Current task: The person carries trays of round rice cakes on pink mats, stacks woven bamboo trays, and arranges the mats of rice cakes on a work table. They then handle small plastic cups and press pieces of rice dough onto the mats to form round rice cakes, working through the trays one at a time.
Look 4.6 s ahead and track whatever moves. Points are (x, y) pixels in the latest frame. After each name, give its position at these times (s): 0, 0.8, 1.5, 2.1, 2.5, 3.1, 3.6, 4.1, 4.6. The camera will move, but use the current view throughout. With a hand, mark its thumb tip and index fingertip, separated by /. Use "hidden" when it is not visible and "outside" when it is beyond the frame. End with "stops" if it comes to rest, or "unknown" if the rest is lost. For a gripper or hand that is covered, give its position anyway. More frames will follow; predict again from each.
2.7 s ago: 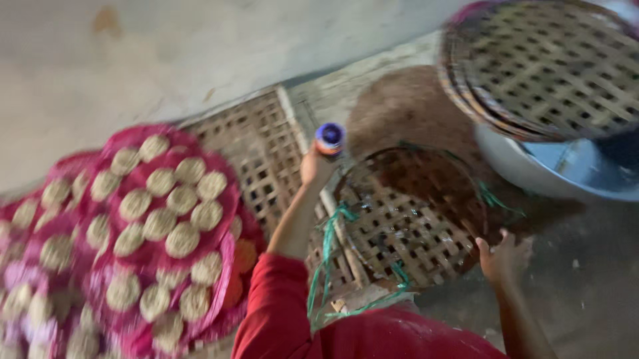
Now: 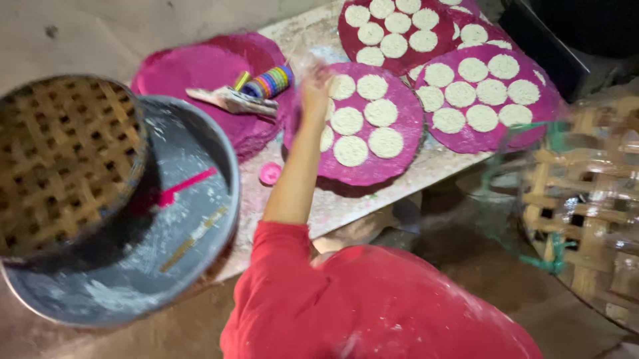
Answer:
woven bamboo tray with green strings: hidden (507, 178) (366, 156) (340, 119) (345, 131) (344, 127) stops
pink mat with eight rice cakes: (354, 124) (348, 116) (375, 135) (362, 105) (372, 124) (365, 124) (360, 122) (347, 126) (347, 126)
left hand: (338, 78)/(326, 61) (385, 141)/(383, 144) (434, 174)/(431, 163) (286, 142)/(275, 137) (298, 156)/(284, 150) (296, 157)/(271, 149) (298, 140)/(287, 137) (268, 142)/(254, 135) (265, 197)/(252, 187)

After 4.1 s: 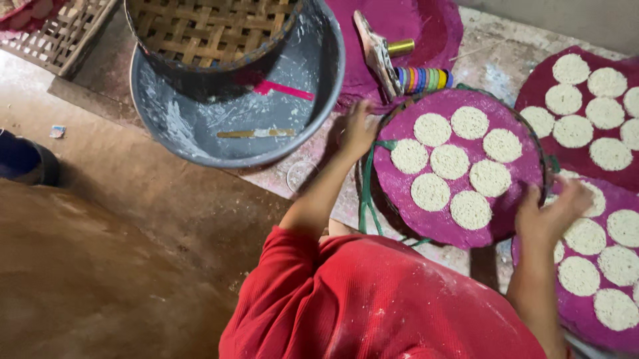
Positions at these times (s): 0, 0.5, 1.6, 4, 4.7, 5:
round woven bamboo tray: (212, 20) (212, 20) (212, 20) hidden (469, 167) (455, 169)
small purple plastic cup: hidden hidden (402, 152) (406, 198) hidden hidden
left hand: (380, 119)/(375, 104) (336, 159)/(334, 143) (406, 170)/(410, 132) unknown
right hand: (527, 186)/(543, 177) (423, 87)/(419, 66) (458, 88)/(458, 81) (574, 173)/(582, 154) (534, 233)/(523, 240) (510, 229)/(508, 245)

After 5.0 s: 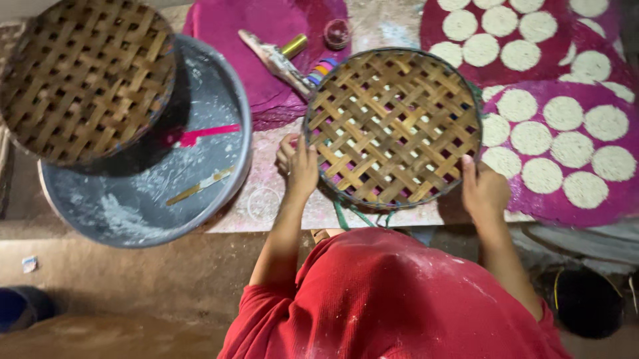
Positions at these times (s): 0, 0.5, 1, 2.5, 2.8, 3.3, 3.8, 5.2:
pink mat with ten rice cakes: (559, 150) (562, 154) (574, 152) (634, 125) (462, 93) (394, 121) (379, 124) (379, 124)
small dark red plastic cup: (336, 35) (336, 35) (336, 35) (336, 35) (336, 35) (336, 35) (336, 35) (379, 169)
left hand: (313, 148)/(303, 134) (460, 126)/(469, 106) (507, 81)/(501, 78) (541, 59)/(533, 53) (363, 68)/(360, 64) (314, 111)/(308, 107) (305, 162)/(277, 133) (321, 146)/(314, 126)
right hand: (466, 158)/(473, 172) (630, 194)/outside (615, 209)/(620, 216) outside (574, 63)/(586, 66) (498, 128)/(497, 128) (381, 49)/(383, 33) (383, 194)/(371, 158)

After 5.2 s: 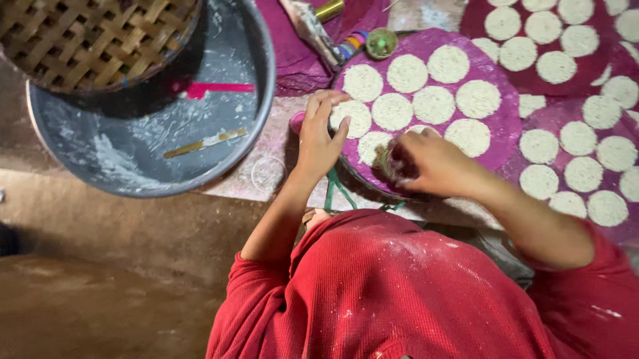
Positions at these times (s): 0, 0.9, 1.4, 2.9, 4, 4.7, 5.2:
purple mat with nine rice cakes: (579, 170) (579, 170) (579, 170) (579, 170) (573, 176) (570, 176) (621, 176)
round woven bamboo tray: (98, 30) (98, 30) outside (441, 112) (417, 110) stops
small dark red plastic cup: (401, 158) (504, 116) hidden hidden hidden hidden hidden
left hand: (349, 122)/(347, 98) (338, 140)/(325, 95) (73, 49)/(49, 65) (337, 107)/(335, 80) (563, 98)/(562, 93) (561, 97)/(557, 90) (613, 108)/(624, 92)
right hand: (402, 184)/(397, 144) (502, 120)/(538, 92) (335, 90)/(329, 62) (531, 150)/(547, 135) (624, 219)/outside (629, 218)/outside outside

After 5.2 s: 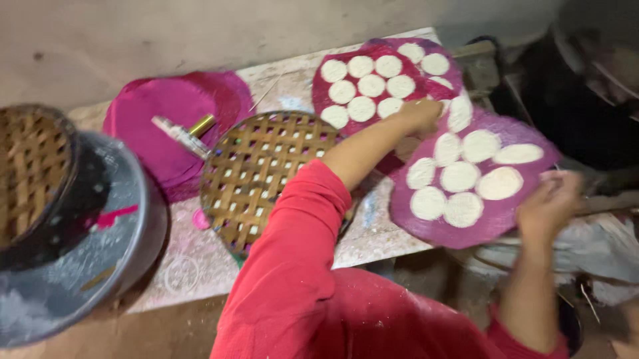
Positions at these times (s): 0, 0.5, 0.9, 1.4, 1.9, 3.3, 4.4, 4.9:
purple mat with nine rice cakes: (467, 177) (339, 126) (287, 174) (298, 169) (269, 181) stops
round woven bamboo tray: (25, 175) (25, 175) (25, 175) (25, 175) (25, 175) (25, 175) (25, 175) (44, 186)
small maroon plastic cup: hidden hidden hidden hidden hidden (201, 179) (206, 194) (206, 194)
small light green plastic cup: hidden hidden hidden hidden hidden (222, 144) (234, 124) (234, 124)
small violet-blue plastic cup: hidden hidden hidden hidden hidden (187, 142) (330, 181) (318, 184)
left hand: (435, 128)/(438, 115) (261, 86)/(255, 77) (217, 168)/(212, 165) (210, 186)/(201, 175) (220, 212)/(199, 197) (215, 190)/(192, 165) (152, 228)/(122, 207) outside

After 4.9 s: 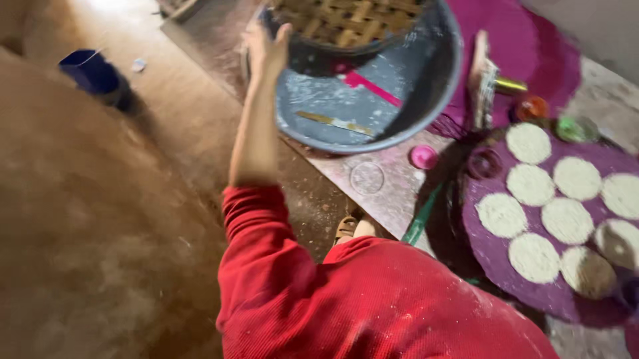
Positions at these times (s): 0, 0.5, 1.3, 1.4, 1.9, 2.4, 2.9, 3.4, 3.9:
round woven bamboo tray: (344, 15) outside (577, 217) (568, 213) (557, 213) stops
left hand: (296, 16)/(264, 10) outside (460, 167)/(472, 140) (453, 167)/(465, 141) (474, 164)/(482, 134) outside (624, 279)/(586, 274) outside outside

